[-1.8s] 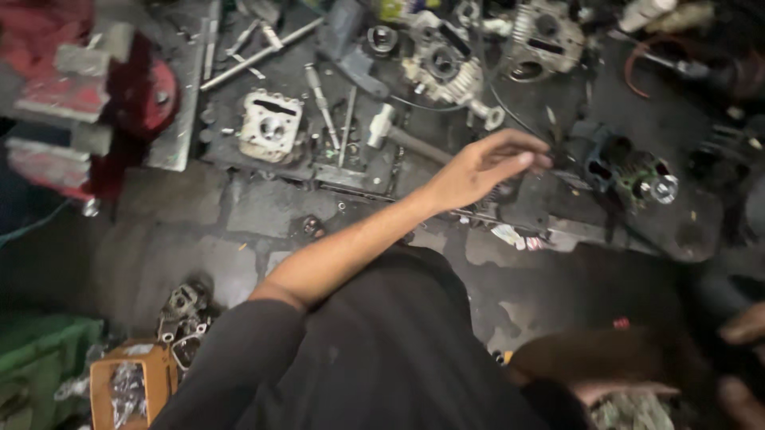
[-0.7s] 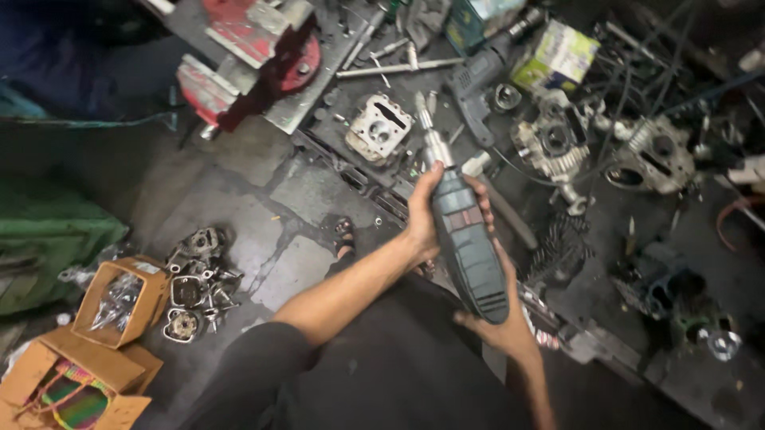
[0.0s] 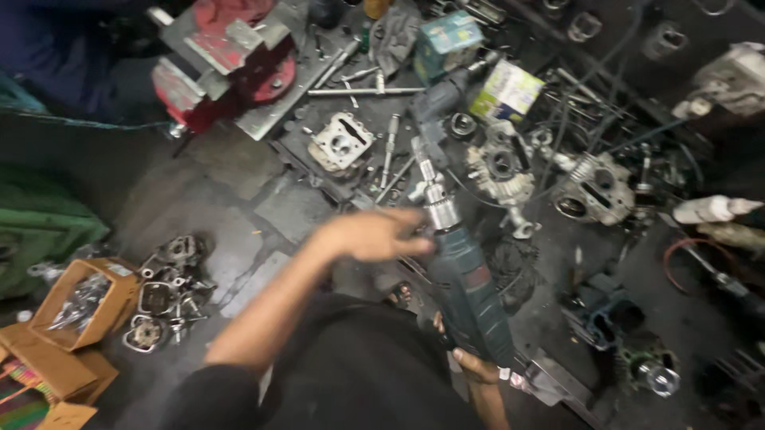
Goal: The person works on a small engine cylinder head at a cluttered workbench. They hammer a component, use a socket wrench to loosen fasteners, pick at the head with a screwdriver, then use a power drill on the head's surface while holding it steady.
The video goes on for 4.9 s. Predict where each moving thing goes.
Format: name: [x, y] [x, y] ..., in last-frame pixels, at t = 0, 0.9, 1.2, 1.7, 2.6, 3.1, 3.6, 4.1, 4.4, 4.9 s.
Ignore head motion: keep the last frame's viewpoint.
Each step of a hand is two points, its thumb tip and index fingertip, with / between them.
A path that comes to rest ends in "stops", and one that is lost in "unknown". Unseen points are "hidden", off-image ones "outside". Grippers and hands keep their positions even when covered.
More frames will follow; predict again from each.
teal corded power drill: [469, 277] [430, 307] [377, 294] [354, 290] [336, 277] [336, 274] [361, 234] [393, 307] [363, 285] [339, 277]
small silver cylinder head: [339, 145] [345, 166] [343, 169] stops
left hand: [418, 240]/[414, 212] [364, 178]/[365, 143] [363, 153]/[362, 143] [363, 148]/[363, 143] [362, 146]/[362, 143] stops
right hand: [454, 353]/[462, 297] [435, 383]/[457, 321] [373, 362]/[399, 307] [334, 351]/[369, 307] [312, 324]/[355, 287] [311, 329]/[353, 287] [372, 290]/[393, 234] [398, 372]/[405, 339] [352, 353]/[381, 313] [313, 320]/[358, 281]

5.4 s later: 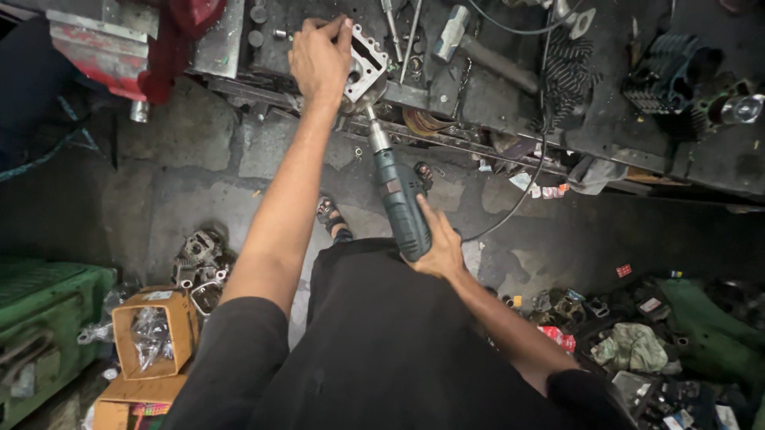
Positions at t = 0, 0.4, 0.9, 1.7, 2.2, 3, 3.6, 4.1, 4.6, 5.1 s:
teal corded power drill: [397, 191] [401, 191] [453, 155] [406, 184] [377, 199] [380, 201] [385, 203] [411, 186] [450, 113] [528, 165]
left hand: [349, 19]/[343, 15] [356, 21]/[351, 14] [367, 21]/[360, 18] [366, 16]/[359, 15] [371, 15]/[362, 15] [366, 14]/[358, 14] [362, 19]/[356, 16] [376, 18]/[368, 19] [376, 15]/[367, 14] [333, 2]/[322, 6]
right hand: [404, 250]/[423, 196] [413, 248]/[429, 194] [499, 198]/[481, 165] [418, 244]/[429, 178] [382, 250]/[396, 203] [376, 245]/[399, 205] [383, 251]/[408, 208] [430, 245]/[438, 183] [504, 152]/[474, 102] [569, 213]/[547, 160]

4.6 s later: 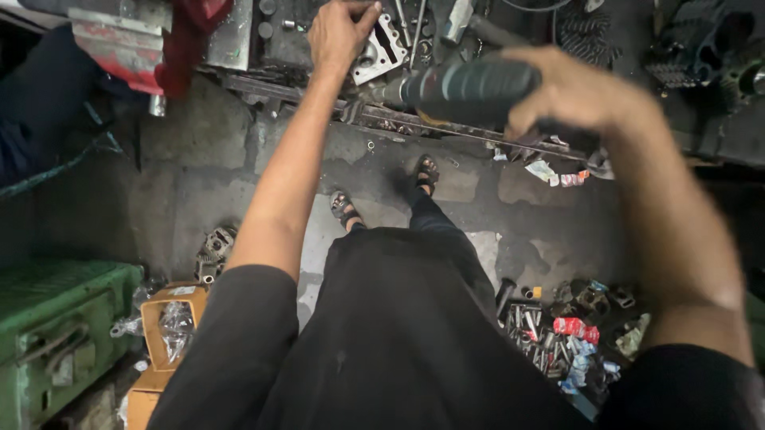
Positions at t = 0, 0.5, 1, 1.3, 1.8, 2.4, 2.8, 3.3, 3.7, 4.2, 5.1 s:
teal corded power drill: [460, 93] [543, 145] [558, 132] [552, 94] [481, 27] [498, 48] [489, 113] [430, 106] [402, 43] outside [451, 57]
small silver cylinder head: [374, 51] [363, 50] [354, 59] [351, 57] [404, 70] [349, 67] [348, 39] [346, 26] [350, 29] [353, 32] [353, 24]
left hand: outside outside [334, 64]/[331, 78] [346, 79]/[343, 83] [425, 95]/[381, 94] [342, 98]/[331, 87] [326, 52]/[326, 52] [350, 73]/[303, 19] [357, 80]/[308, 23] [361, 71]/[308, 19] [355, 72]/[308, 14]
right hand: [516, 130]/[484, 81] [587, 192]/[563, 139] [586, 205]/[564, 174] [595, 162]/[576, 99] [509, 116]/[520, 26] [534, 129]/[536, 45] [518, 183]/[526, 114] [467, 174]/[468, 109] [442, 102]/[427, 20] outside [502, 119]/[483, 28]

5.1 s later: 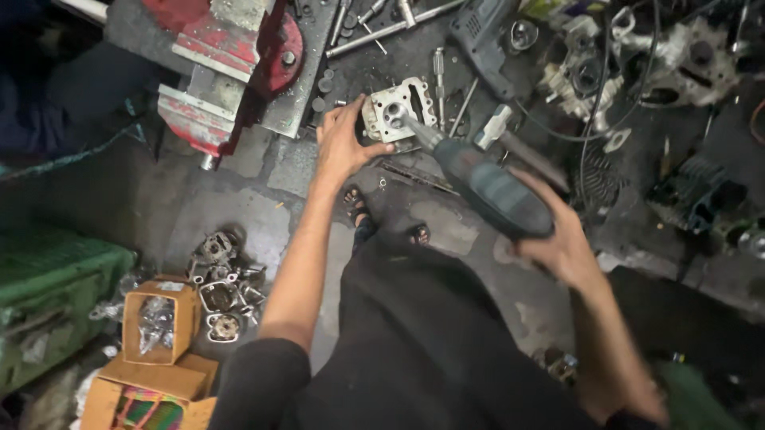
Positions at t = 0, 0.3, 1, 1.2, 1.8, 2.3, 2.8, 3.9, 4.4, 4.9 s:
teal corded power drill: [480, 185] [541, 245] [545, 244] [528, 243] [474, 226] [449, 218] [488, 204] [556, 256] [553, 253] [540, 247]
small silver cylinder head: [398, 113] [401, 110] [402, 116] [409, 121] [409, 121] [405, 120] [408, 122] [415, 119] [387, 108] [393, 111]
left hand: [390, 152]/[360, 95] [425, 140]/[369, 88] [393, 86]/[385, 69] [411, 82]/[409, 73] [422, 87]/[415, 78] [423, 91]/[416, 82] [430, 90]/[422, 80] [404, 172]/[413, 115] [380, 87]/[359, 81] [407, 140]/[366, 84]
right hand: [515, 251]/[513, 171] [554, 319]/[572, 254] [551, 320]/[568, 259] [541, 316]/[552, 256] [490, 285]/[500, 230] [459, 270]/[467, 213] [528, 259]/[517, 192] [535, 328]/[555, 289] [523, 322]/[568, 276] [510, 311]/[541, 271]

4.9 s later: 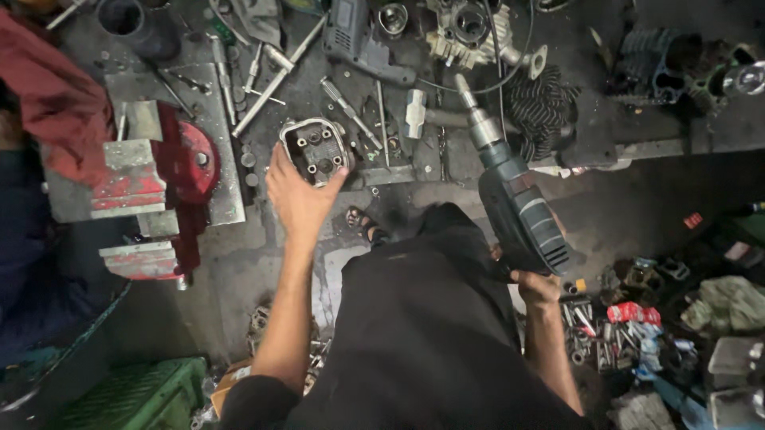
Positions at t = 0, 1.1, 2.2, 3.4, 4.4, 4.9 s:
teal corded power drill: [516, 201] [443, 157] [462, 136] [461, 143] [441, 134] [432, 137]
small silver cylinder head: [316, 152] [327, 141] stops
left hand: [343, 169]/[279, 143] [290, 124]/[287, 106] [294, 124]/[297, 110] [295, 127]/[299, 114] [296, 131]/[303, 120] [298, 134]/[304, 124]
right hand: [517, 276]/[530, 222] [512, 192]/[473, 136] [545, 163]/[493, 106] [543, 174]/[496, 118] [518, 161]/[470, 104] [513, 162]/[462, 109]

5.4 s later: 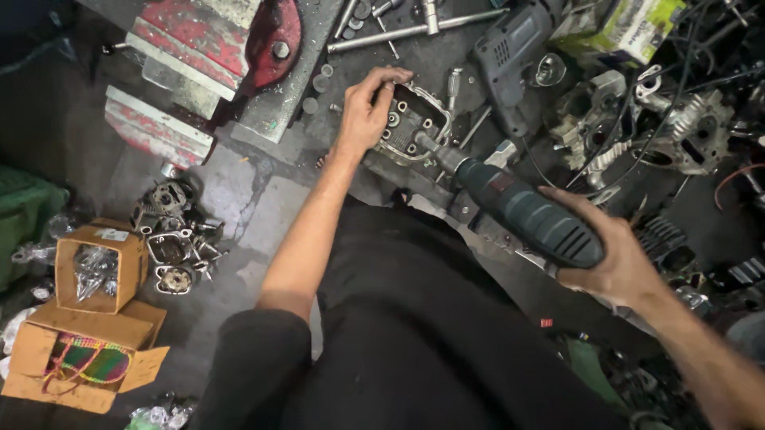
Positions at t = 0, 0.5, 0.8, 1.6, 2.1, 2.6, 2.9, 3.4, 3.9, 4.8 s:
teal corded power drill: [508, 201] [599, 251] [556, 251] [654, 265] outside hidden hidden hidden hidden hidden
dark striped rag: [575, 218] [575, 218] [575, 218] [575, 218] [575, 218] [575, 218] [575, 218] [564, 220] [516, 255] [423, 183]
left hand: [388, 83]/[400, 78] [460, 160]/[466, 154] [548, 193]/[568, 199] [725, 192]/[704, 224] outside [385, 248]/[384, 233] [422, 243]/[412, 223] [406, 186]/[386, 114] [401, 175]/[413, 87] [407, 171]/[414, 90]
right hand: [562, 276]/[547, 193] [585, 326]/[622, 274] [529, 308]/[576, 267] [589, 320]/[663, 282] [739, 309]/outside outside outside [575, 226]/[591, 217] [506, 238]/[510, 204] [431, 183]/[424, 150]

